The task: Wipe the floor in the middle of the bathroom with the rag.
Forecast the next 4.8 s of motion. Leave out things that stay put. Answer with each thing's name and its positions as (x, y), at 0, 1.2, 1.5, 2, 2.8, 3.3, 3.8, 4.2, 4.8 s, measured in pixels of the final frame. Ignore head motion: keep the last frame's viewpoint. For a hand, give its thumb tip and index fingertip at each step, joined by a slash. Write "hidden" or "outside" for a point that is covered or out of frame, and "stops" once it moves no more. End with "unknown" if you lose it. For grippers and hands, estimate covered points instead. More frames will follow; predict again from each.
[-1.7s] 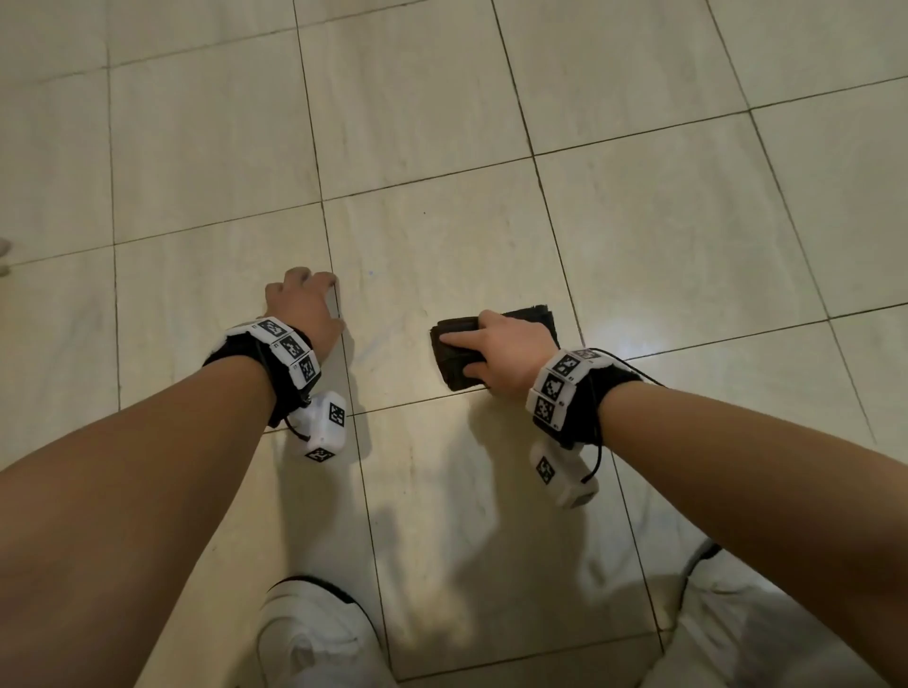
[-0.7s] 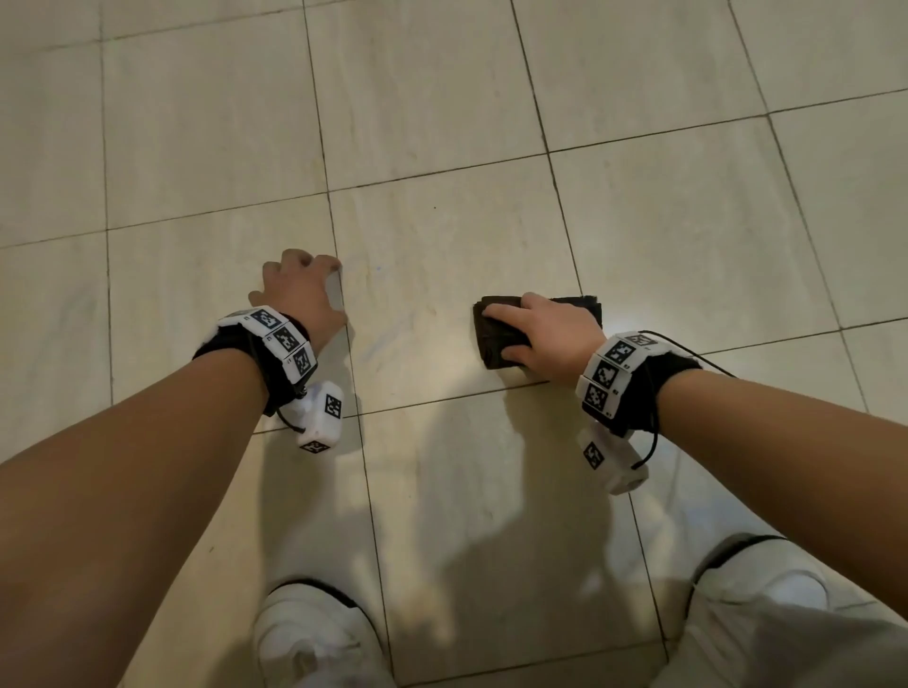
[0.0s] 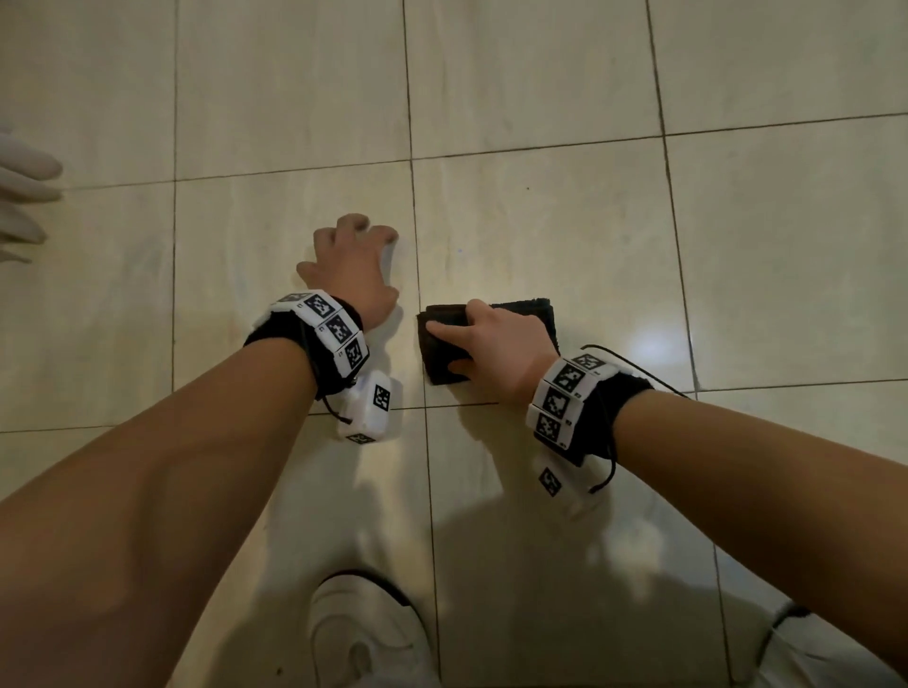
dark folded rag: (485, 339) (491, 346) (482, 283) (501, 176) (641, 177) (479, 200) (496, 352) (618, 350) (613, 316)
left hand: (389, 292)/(392, 238) (396, 283)/(389, 228) (395, 281)/(384, 215) stops
right hand: (448, 353)/(426, 314) (449, 367)/(432, 332) (440, 303)/(428, 262) (459, 182)/(456, 142) (603, 167)/(619, 132) (437, 212)/(427, 176) (459, 375)/(433, 341) (577, 369)/(550, 332) (573, 325)/(557, 286)

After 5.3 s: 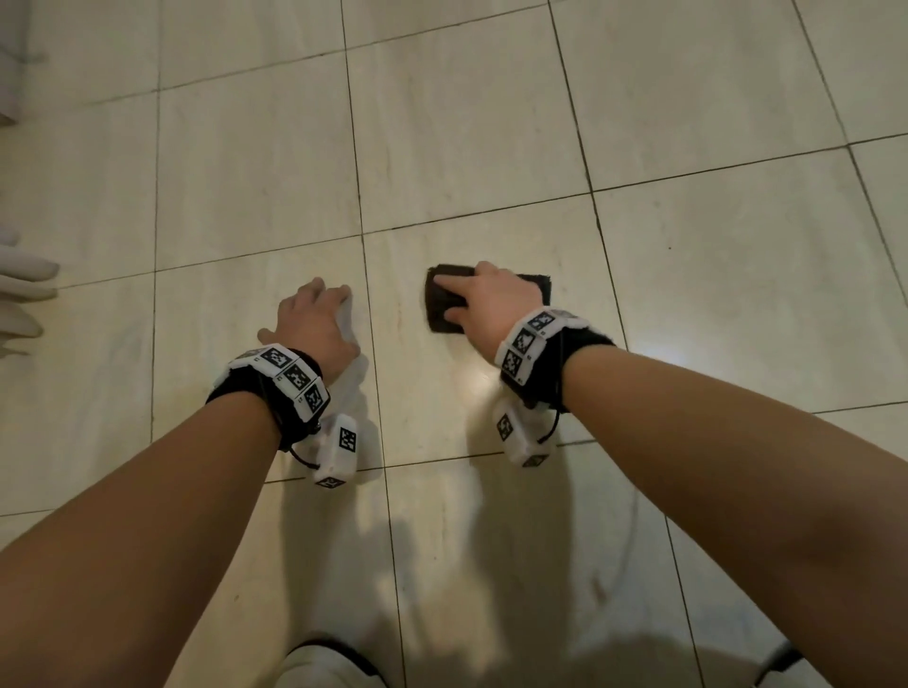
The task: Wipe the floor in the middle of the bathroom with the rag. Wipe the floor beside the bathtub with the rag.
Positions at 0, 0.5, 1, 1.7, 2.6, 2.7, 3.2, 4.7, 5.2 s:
dark folded rag: (487, 301) (553, 258) (545, 262) (364, 294) (242, 373) (258, 374) (301, 352) (348, 399) (348, 400)
left hand: (354, 347)/(344, 289) (352, 343)/(344, 289) (414, 310)/(413, 276) (335, 333)/(321, 304) (234, 384)/(228, 358) (246, 384)/(242, 355) (291, 373)/(285, 359) (370, 421)/(365, 362) (374, 427)/(364, 363)
right hand: (447, 308)/(436, 277) (527, 254)/(530, 211) (538, 269)/(555, 244) (349, 284)/(373, 263) (280, 362)/(288, 349) (298, 355)/(307, 333) (447, 354)/(448, 327) (448, 382)/(439, 349) (435, 368)/(437, 337)

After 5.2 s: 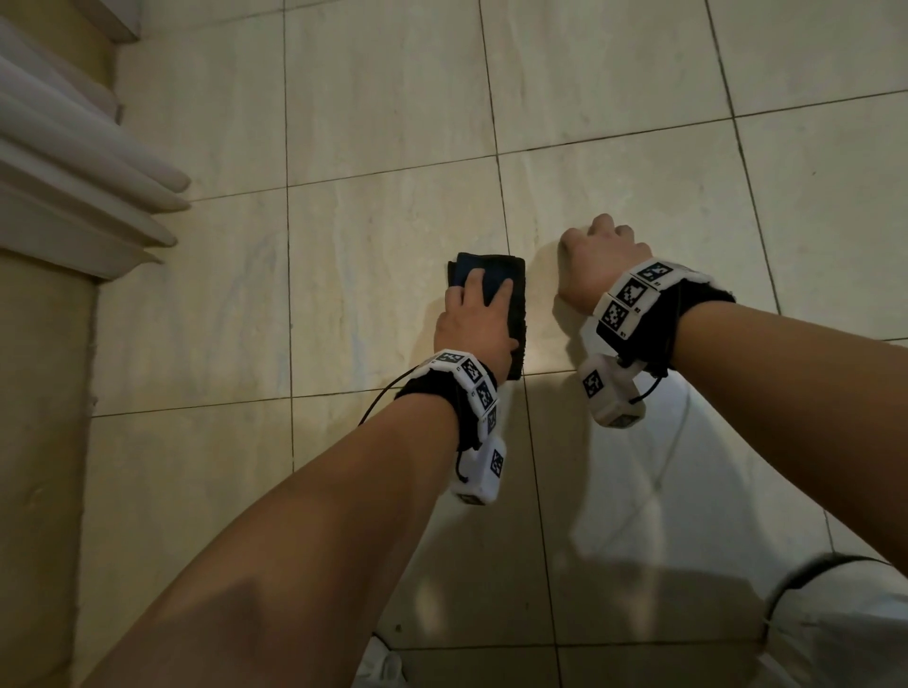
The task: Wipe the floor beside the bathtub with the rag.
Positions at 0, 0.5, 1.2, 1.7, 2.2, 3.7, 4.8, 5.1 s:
dark folded rag: (487, 312) (342, 328) (341, 334) (329, 246) (403, 193) (477, 247) (318, 282) (331, 322)
left hand: (512, 338)/(504, 276) (368, 346)/(356, 290) (358, 361)/(351, 301) (348, 270)/(342, 215) (419, 219)/(416, 163) (486, 297)/(503, 229) (343, 299)/(322, 245) (355, 341)/(341, 285)
right hand: (577, 282)/(576, 254) (573, 285)/(575, 261) (518, 256)/(534, 203) (516, 242)/(531, 187) (512, 243)/(529, 184) (556, 266)/(533, 204) (547, 258)/(530, 199) (549, 259)/(532, 202)

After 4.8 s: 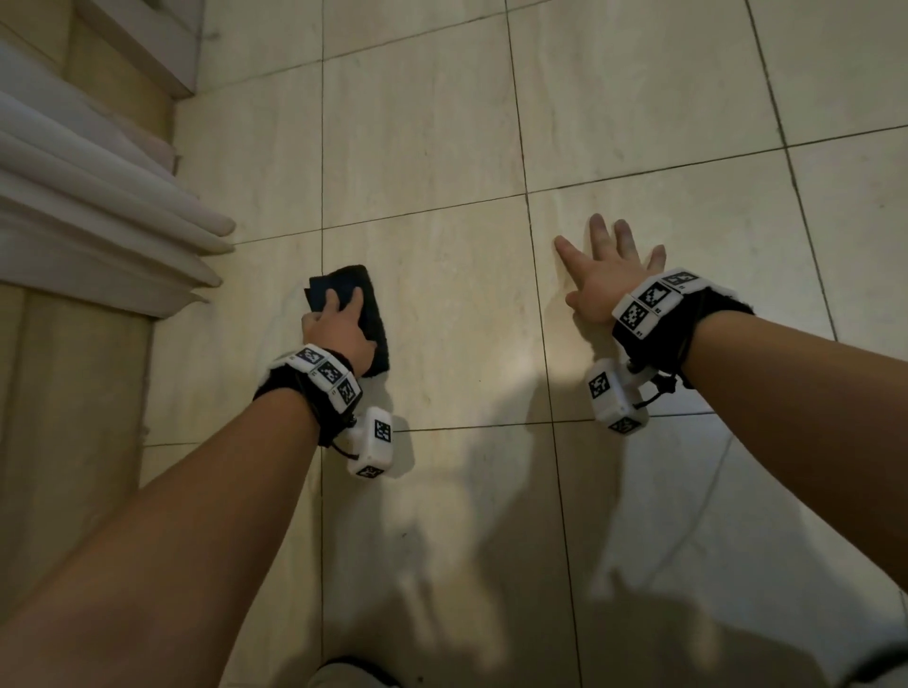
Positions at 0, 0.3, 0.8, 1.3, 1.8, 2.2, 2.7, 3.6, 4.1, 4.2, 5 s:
dark folded rag: (349, 321) (361, 361) (497, 349) (493, 291) (356, 324) (419, 350) (447, 341) (319, 376) (308, 318) (298, 297) (301, 371)
left hand: (372, 337)/(354, 284) (383, 380)/(370, 324) (511, 381)/(515, 315) (512, 325)/(512, 260) (383, 343)/(362, 290) (436, 380)/(435, 317) (457, 388)/(469, 320) (332, 420)/(329, 355) (315, 361)/(315, 298) (304, 334)/(309, 277) (309, 411)/(309, 342)
right hand: (577, 298)/(561, 237) (580, 299)/(563, 240) (602, 325)/(570, 249) (603, 326)/(569, 250) (613, 331)/(569, 250) (605, 336)/(563, 254) (579, 353)/(549, 283) (416, 337)/(414, 281) (414, 328)/(414, 269) stops

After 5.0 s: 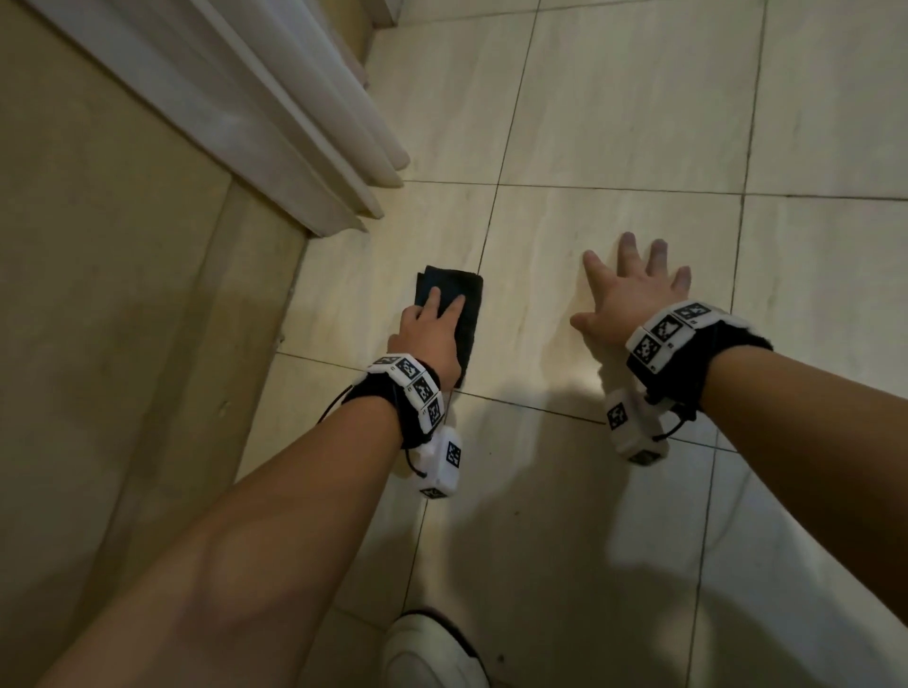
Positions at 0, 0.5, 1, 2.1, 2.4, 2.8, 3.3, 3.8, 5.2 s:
dark folded rag: (445, 322) (373, 310) (322, 301) (461, 248) (438, 228) (372, 276) (338, 264) (377, 222) (342, 247)
left hand: (443, 363)/(458, 296) (368, 344)/(385, 283) (323, 330)/(328, 275) (454, 287)/(476, 228) (429, 258)/(453, 204) (376, 299)/(383, 246) (346, 285)/(343, 236) (380, 244)/(386, 193) (352, 272)/(348, 221)
right hand: (576, 316)/(591, 250) (502, 320)/(520, 250) (502, 322)/(520, 249) (549, 296)/(567, 225) (546, 296)/(567, 225) (547, 297)/(566, 224) (532, 292)/(552, 221) stops

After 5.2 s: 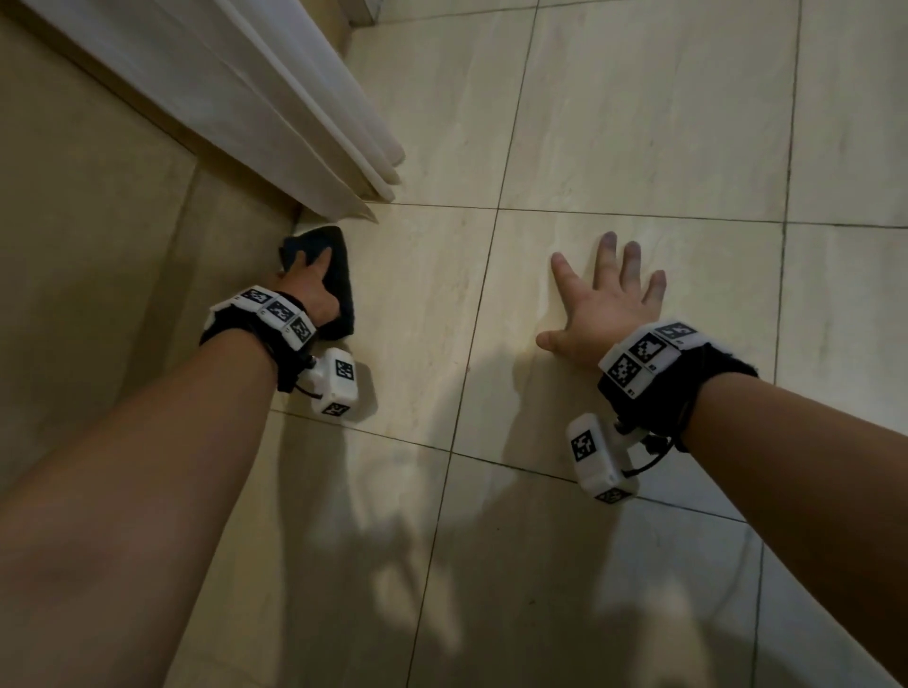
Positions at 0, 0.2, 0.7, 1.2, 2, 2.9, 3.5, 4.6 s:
dark folded rag: (318, 281) (326, 263) (289, 321) (311, 346) (391, 332) (431, 253) (492, 428) (397, 499)
left hand: (330, 309)/(324, 250) (335, 291)/(339, 231) (290, 357)/(303, 292) (311, 383)/(327, 313) (398, 374)/(412, 299) (425, 290)/(451, 222) (505, 474)/(511, 391) (408, 541)/(413, 465)
right hand: (538, 336)/(560, 254) (535, 336)/(557, 253) (538, 336)/(560, 253) (538, 337)/(558, 253) (540, 337)/(561, 254) (537, 335)/(557, 252) (584, 391)/(574, 331) (602, 497)/(587, 450)

